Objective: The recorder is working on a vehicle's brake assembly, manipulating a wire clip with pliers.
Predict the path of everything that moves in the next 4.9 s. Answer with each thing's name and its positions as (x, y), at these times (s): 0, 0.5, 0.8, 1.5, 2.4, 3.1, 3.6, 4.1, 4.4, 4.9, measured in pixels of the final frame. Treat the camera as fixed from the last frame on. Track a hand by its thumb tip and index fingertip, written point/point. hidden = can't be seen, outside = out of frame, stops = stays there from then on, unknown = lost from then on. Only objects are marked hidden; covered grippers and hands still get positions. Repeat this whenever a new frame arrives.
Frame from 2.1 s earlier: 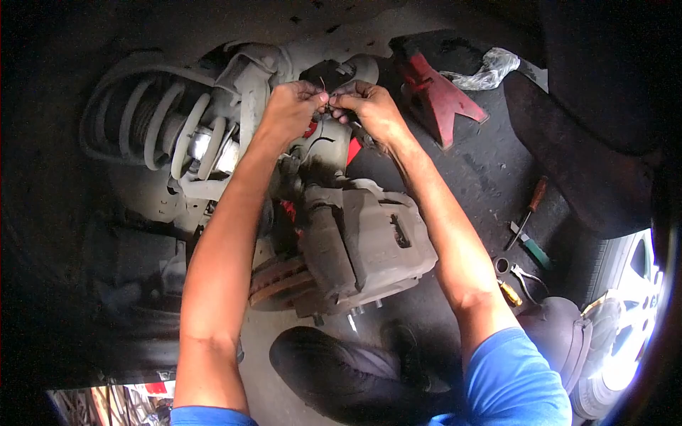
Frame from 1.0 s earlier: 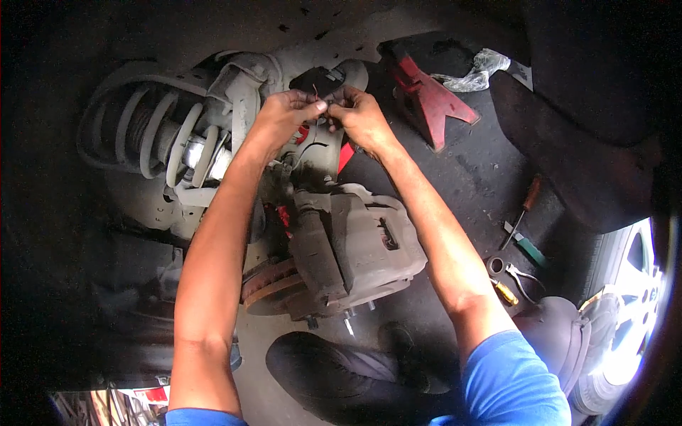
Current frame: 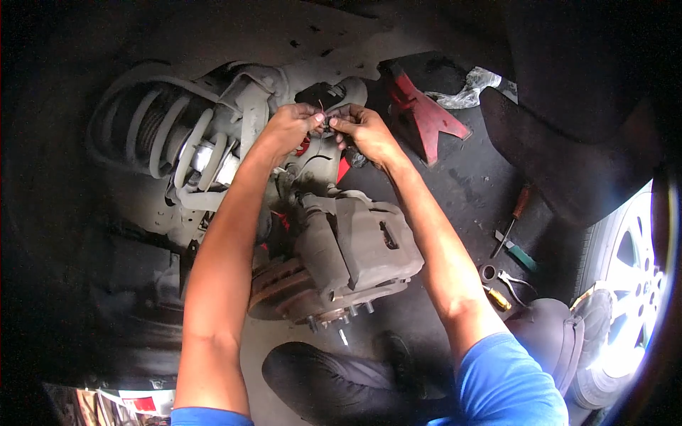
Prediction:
metal cutting pliers: (513, 284) (513, 284) hidden hidden (366, 144) (352, 140) (347, 140) (353, 131) (351, 142) (347, 142)
grey sensor cable with bracket and stripped wire ends: (327, 120) (336, 120) (354, 137) (352, 133) (345, 124) (333, 120) stops
left hand: (322, 116)/(322, 119) (326, 119)/(318, 113) (330, 113)/(328, 110) (334, 111)/(333, 107) (328, 107)/(327, 109) (321, 109)/(320, 108) (322, 109)/(321, 109) stops
right hand: (330, 121)/(330, 119) (342, 124)/(346, 114) (452, 159)/(455, 160) (514, 277)/(518, 263) (365, 147)/(374, 144) (353, 148)/(356, 142) (348, 146)/(354, 141) (353, 138)/(356, 132) (352, 148)/(356, 144) (350, 148)/(353, 143)

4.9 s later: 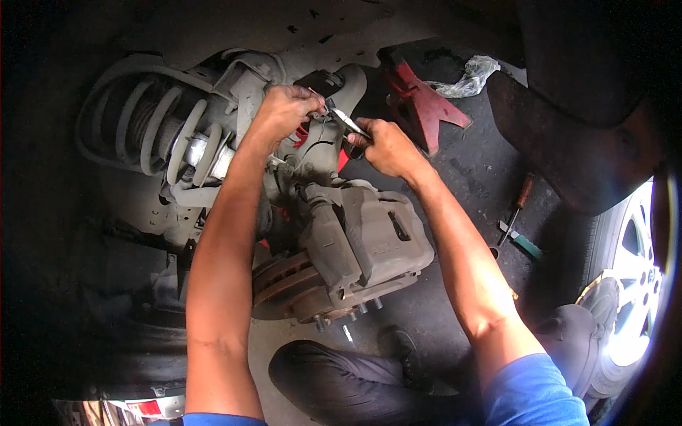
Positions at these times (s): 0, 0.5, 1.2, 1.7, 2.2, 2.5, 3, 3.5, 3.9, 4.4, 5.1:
metal cutting pliers: (353, 126) (349, 123) (346, 122) (365, 140) (479, 217) (510, 244) stops
grey sensor cable with bracket and stripped wire ends: (331, 112) (328, 111) (327, 114) (337, 118) (357, 127) (341, 118) (336, 113) (333, 114) (354, 120) (358, 122) (356, 125)
small dark piece of cable sleeve: (329, 103) hidden hidden (331, 110) (334, 112) (336, 115) (337, 113) (337, 112) hidden hidden (470, 218)
left hand: (321, 99)/(320, 102) (322, 101)/(321, 105) (323, 102)/(322, 105) (324, 103)/(321, 107) (328, 103)/(328, 108) (329, 107)/(329, 109) (333, 108)/(331, 110) (330, 110)/(326, 109) (326, 107)/(325, 104) stops
right hand: (351, 137)/(354, 132) (343, 134)/(350, 133) (334, 132)/(351, 134) (354, 141)/(368, 145) (469, 212)/(480, 209) (347, 112)/(354, 115) (335, 115)/(337, 118) (340, 107)/(337, 113) (406, 170)/(419, 176) (456, 205)/(459, 207) (473, 216)/(475, 213)

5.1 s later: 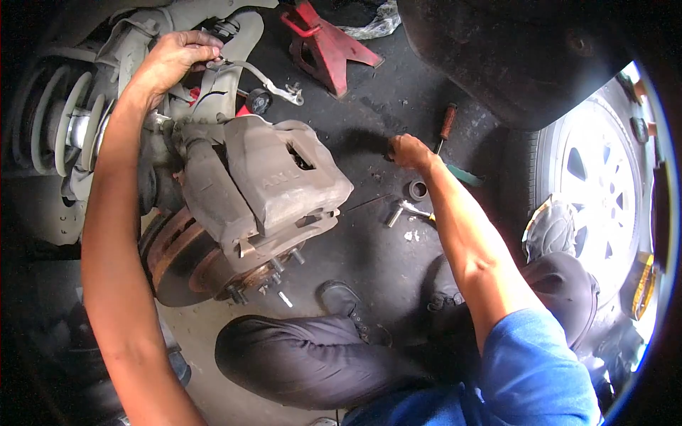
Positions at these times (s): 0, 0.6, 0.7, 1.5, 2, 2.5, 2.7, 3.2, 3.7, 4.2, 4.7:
grey sensor cable with bracket and stripped wire ends: (249, 67) (246, 69) (247, 68) (223, 59) (222, 59) (223, 53) (223, 58) (228, 54) (225, 71) (220, 69) (220, 74)
left hand: (217, 48)/(219, 46) (218, 49)/(220, 46) (221, 51)/(221, 47) (219, 52)/(221, 47) (215, 58)/(212, 57) (216, 52)/(217, 50) (217, 53)/(218, 52) (203, 54)/(207, 43) (216, 96)/(204, 88) (209, 92)/(199, 93) (209, 90)/(199, 92)
right hand: (394, 153)/(395, 150) (386, 135)/(387, 132) (362, 101)/(364, 98) (223, 63)/(233, 61) (223, 55)/(224, 57) (227, 59)/(226, 59) (226, 64)/(231, 54) (231, 64)/(229, 58) (228, 69)/(229, 65) (226, 69)/(224, 61) (223, 73)/(219, 66)

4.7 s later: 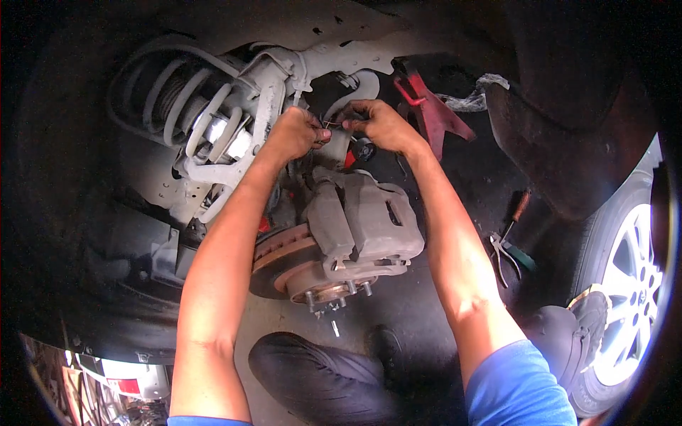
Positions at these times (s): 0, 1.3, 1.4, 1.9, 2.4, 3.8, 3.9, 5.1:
left hand: (329, 135)/(320, 133) (329, 124)/(325, 127) (330, 125)/(326, 127) (330, 126)/(327, 130) (331, 125)/(325, 128) (331, 124)/(328, 123) (331, 124)/(328, 123) (327, 123)/(321, 116)

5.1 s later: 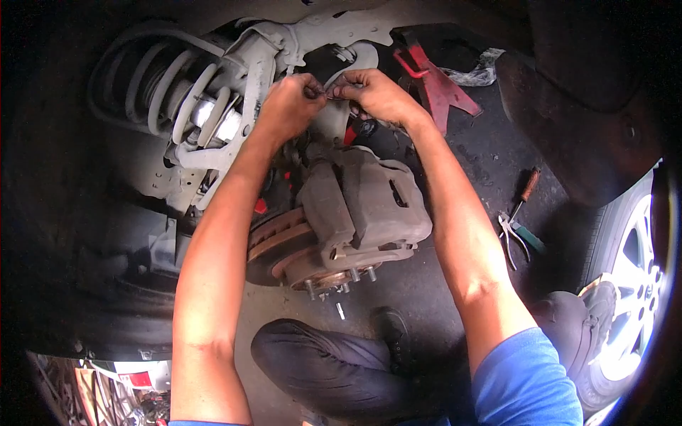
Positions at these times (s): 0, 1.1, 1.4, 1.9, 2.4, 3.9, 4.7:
grey sensor cable with bracket and stripped wire ends: (332, 91) (327, 100) (328, 99) (333, 98) (345, 92) (354, 89) (357, 90)
thin black wire lead: (325, 98) (309, 114) (311, 114) (314, 115) (313, 116) (318, 119) (319, 119)
left hand: (323, 98)/(316, 91) (317, 97)/(310, 99) (316, 95)/(309, 97) (320, 95)/(308, 91) (315, 92)/(311, 99) (310, 98)/(310, 97) (316, 109)/(313, 107)
right hand: (336, 95)/(334, 96) (318, 113)/(314, 105) (319, 106)/(315, 103) (328, 112)/(325, 113) (329, 99)/(317, 98) stops

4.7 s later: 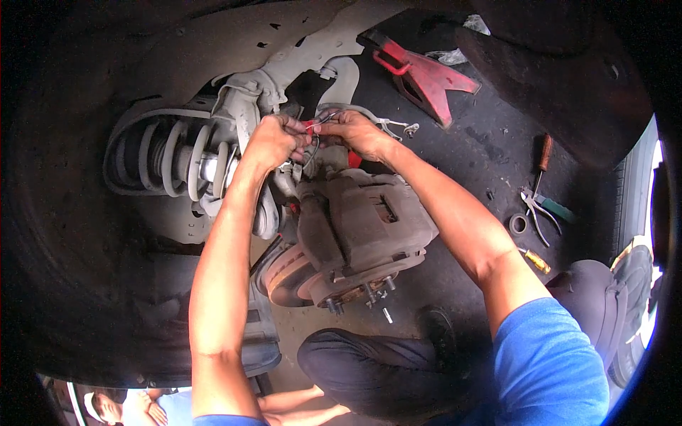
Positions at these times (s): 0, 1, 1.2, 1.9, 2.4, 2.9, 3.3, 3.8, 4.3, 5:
left hand: (310, 138)/(308, 136) (300, 134)/(308, 113) (303, 133)/(309, 112) (297, 134)/(311, 115) (301, 131)/(316, 115) (301, 132)/(315, 121) (305, 127)/(308, 120) (309, 132)/(305, 137) (299, 137)/(312, 124) (309, 131)/(311, 135)

